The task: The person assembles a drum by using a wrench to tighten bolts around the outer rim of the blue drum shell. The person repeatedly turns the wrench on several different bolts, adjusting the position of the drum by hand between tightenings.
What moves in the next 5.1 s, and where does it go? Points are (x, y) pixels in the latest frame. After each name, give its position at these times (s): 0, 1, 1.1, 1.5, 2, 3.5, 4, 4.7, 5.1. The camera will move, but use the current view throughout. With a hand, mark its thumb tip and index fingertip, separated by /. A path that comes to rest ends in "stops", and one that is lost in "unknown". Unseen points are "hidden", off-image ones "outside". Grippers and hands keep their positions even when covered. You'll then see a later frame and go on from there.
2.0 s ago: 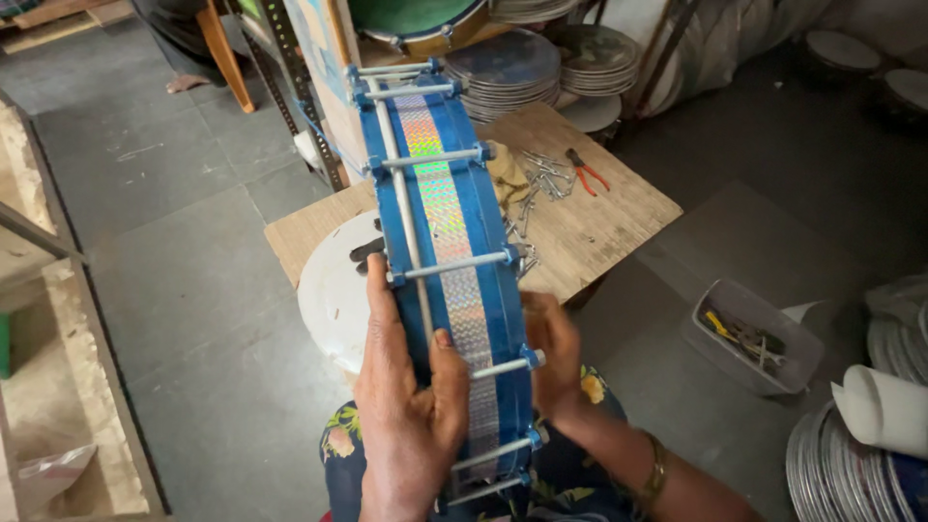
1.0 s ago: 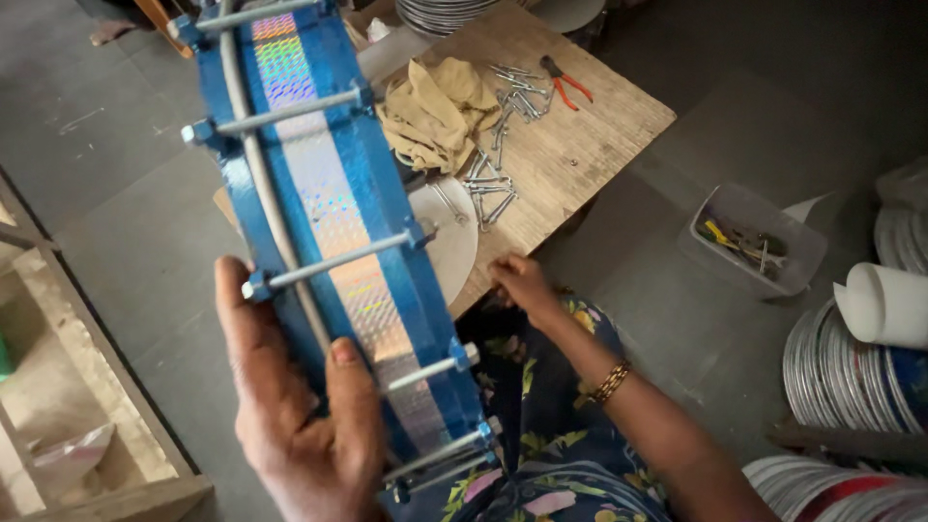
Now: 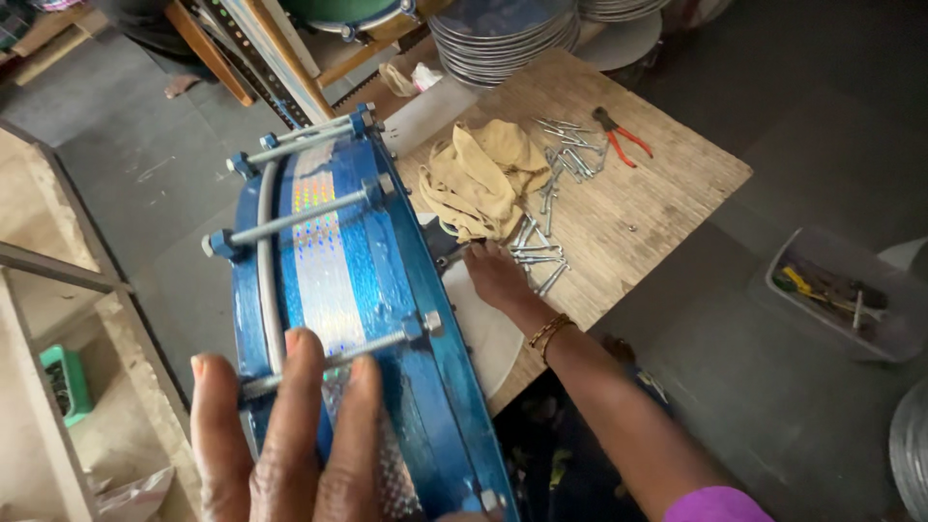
blue drum with holographic stripe: (355, 326) outside outside outside outside outside outside outside (395, 439)
left hand: (443, 461)/(360, 375) (304, 498)/(266, 419) (302, 494)/(263, 420) (284, 502)/(269, 427) outside/(272, 467) outside/(396, 470) outside/(421, 503) outside/(364, 482) (450, 402)/(419, 353)
right hand: (475, 269)/(469, 255) (479, 329)/(478, 294) (480, 354)/(479, 320) (458, 379)/(454, 350) (466, 409)/(444, 394) (367, 314)/(362, 326) (357, 317)/(356, 332) (361, 323)/(360, 335) (351, 334)/(353, 343)

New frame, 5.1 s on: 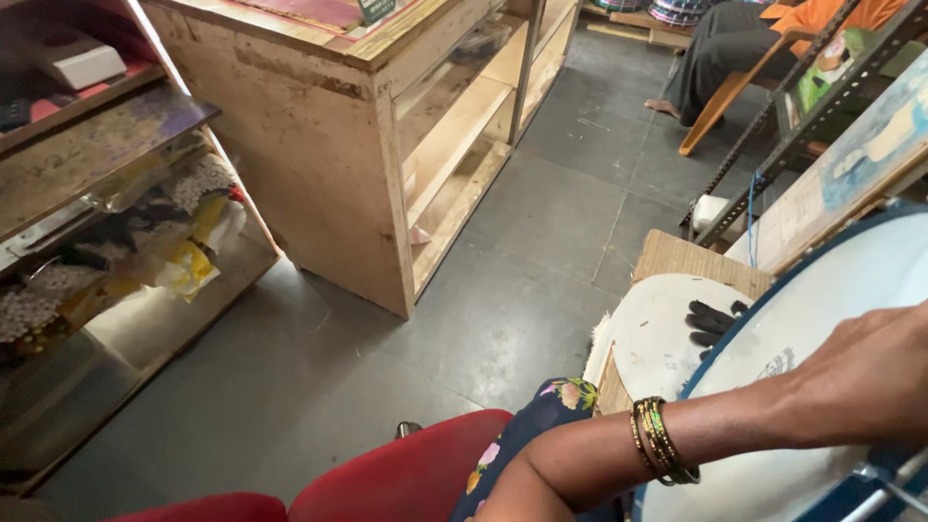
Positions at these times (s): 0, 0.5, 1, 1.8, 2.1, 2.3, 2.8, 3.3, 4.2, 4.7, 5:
blue drum with holographic stripe: (812, 370) (862, 361) outside outside outside outside outside outside outside outside outside
left hand: outside outside outside outside outside outside outside/(924, 379) outside/(917, 382) outside/(927, 383) outside/(894, 401) outside/(915, 416)
right hand: (751, 304)/(721, 310) (864, 316)/(827, 316) outside outside outside outside outside outside outside outside outside

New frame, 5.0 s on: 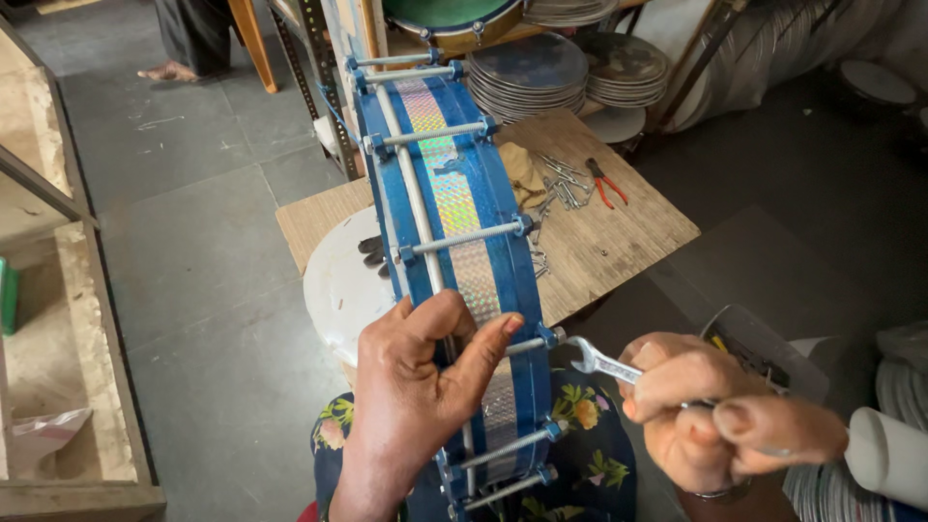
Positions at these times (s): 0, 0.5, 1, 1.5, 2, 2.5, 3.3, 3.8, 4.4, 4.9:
silver open-ended wrench: (667, 391) (639, 391) (658, 356) (533, 269) (645, 348) (609, 401) (630, 401) (586, 272) (614, 389) (625, 388)
left hand: (511, 323)/(462, 356) (502, 328)/(463, 358) (461, 322)/(483, 291) (446, 322)/(467, 301) (438, 307)/(459, 292) (447, 316)/(471, 299) (441, 317)/(465, 303) (446, 319)/(469, 302) (440, 320)/(466, 302) (441, 314)/(464, 301)
right hand: (708, 422)/(733, 400) (638, 437)/(672, 435) (675, 358)/(687, 341) (518, 235)/(510, 239) (710, 385)/(731, 349) (605, 440)/(632, 445) (632, 442)/(682, 443) (599, 220)/(588, 200) (597, 414)/(623, 418) (623, 398)/(651, 405)

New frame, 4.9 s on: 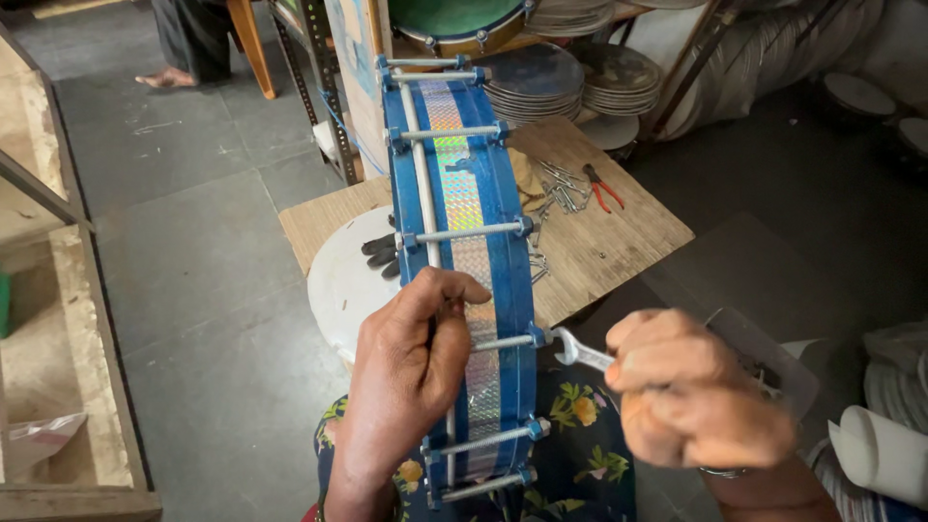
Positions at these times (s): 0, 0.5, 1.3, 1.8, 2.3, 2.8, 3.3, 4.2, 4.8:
silver open-ended wrench: (631, 374) (568, 258) (570, 242) (620, 390) (610, 275) (600, 363) (603, 330) (606, 282) (554, 358)
left hand: (451, 307)/(474, 294) (449, 308)/(474, 289) (450, 322)/(475, 306) (453, 313)/(479, 297) (448, 311)/(472, 294) (454, 317)/(480, 299) (454, 312)/(479, 292) (453, 307)/(478, 293) (446, 280)/(470, 271)
right hand: (629, 384)/(655, 389) (581, 192)/(562, 183) (593, 184)/(571, 170) (598, 398)/(639, 426) (642, 233)/(629, 211) (593, 366)/(623, 354) (536, 260)/(505, 256) (635, 212)/(631, 197) (562, 397)/(588, 361)

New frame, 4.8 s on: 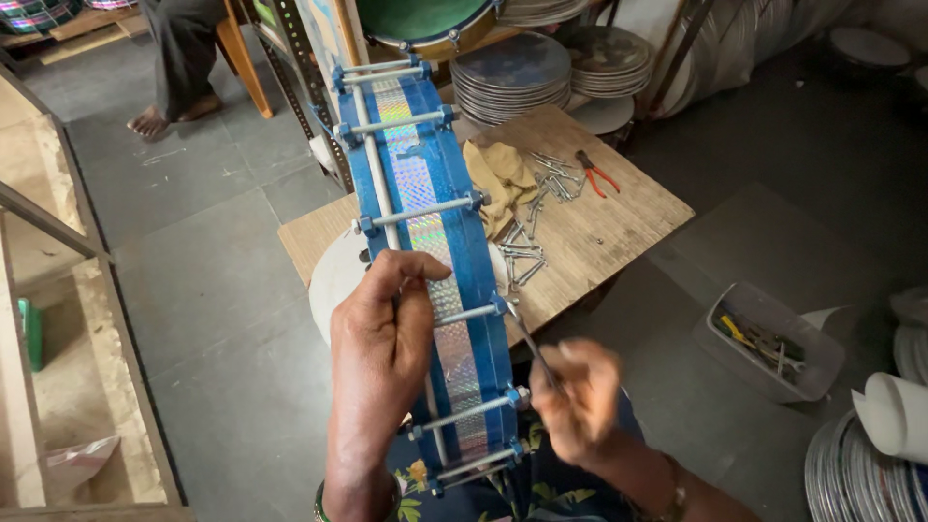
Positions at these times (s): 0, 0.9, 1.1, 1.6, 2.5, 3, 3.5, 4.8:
blue drum with holographic stripe: (432, 273) (436, 270) (434, 271) (435, 277) (423, 281) (440, 282) (437, 282) (426, 312)
silver open-ended wrench: (536, 352) (524, 340) (521, 338) (588, 365) (540, 339) (526, 332) (520, 350) (680, 290)
left hand: (414, 284)/(437, 274) (420, 303)/(448, 302) (417, 298)/(444, 295) (428, 319)/(450, 318) (418, 320)/(441, 320) (431, 306)/(455, 307) (429, 316)/(454, 295) (423, 359)/(339, 285)
right hand: (548, 390)/(569, 352) (491, 236)/(477, 230) (536, 324)/(526, 305) (648, 358)/(633, 347) (457, 312)/(454, 287) (540, 337)/(517, 335) (503, 369)/(494, 361) (676, 292)/(685, 280)

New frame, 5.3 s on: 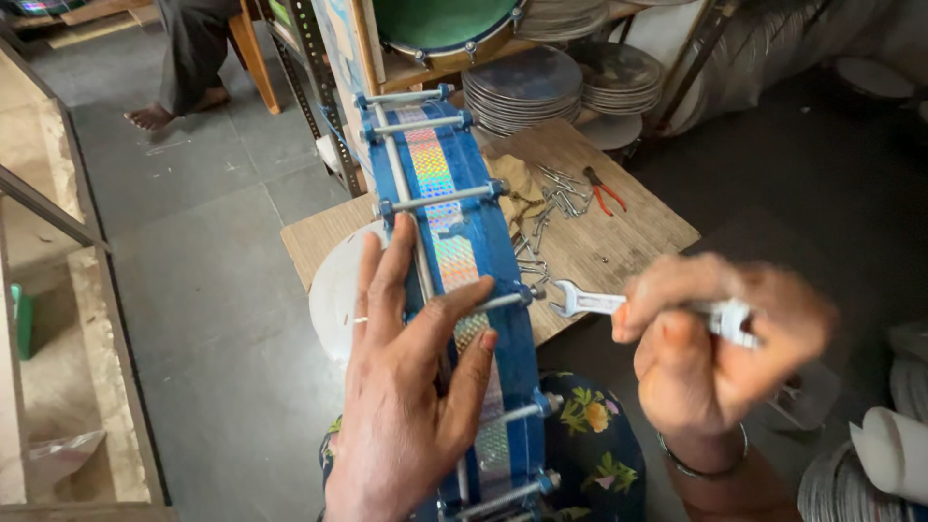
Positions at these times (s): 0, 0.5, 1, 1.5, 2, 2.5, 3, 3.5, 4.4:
blue drum with holographic stripe: (455, 297) (461, 277) (467, 288) stops
silver open-ended wrench: (655, 309) (629, 342) (560, 201) (697, 322) (599, 305) (605, 310) (615, 319) (593, 346) (594, 323)
left hand: (487, 337)/(481, 285) (484, 325)/(494, 299) stops
right hand: (681, 326)/(747, 268) (626, 386)/(656, 378) (564, 130)/(541, 95) (694, 291)/(714, 260) (561, 301)/(541, 282) (569, 298)/(549, 276) (561, 309)/(553, 279) (567, 302)/(546, 278) (548, 313)/(548, 275)

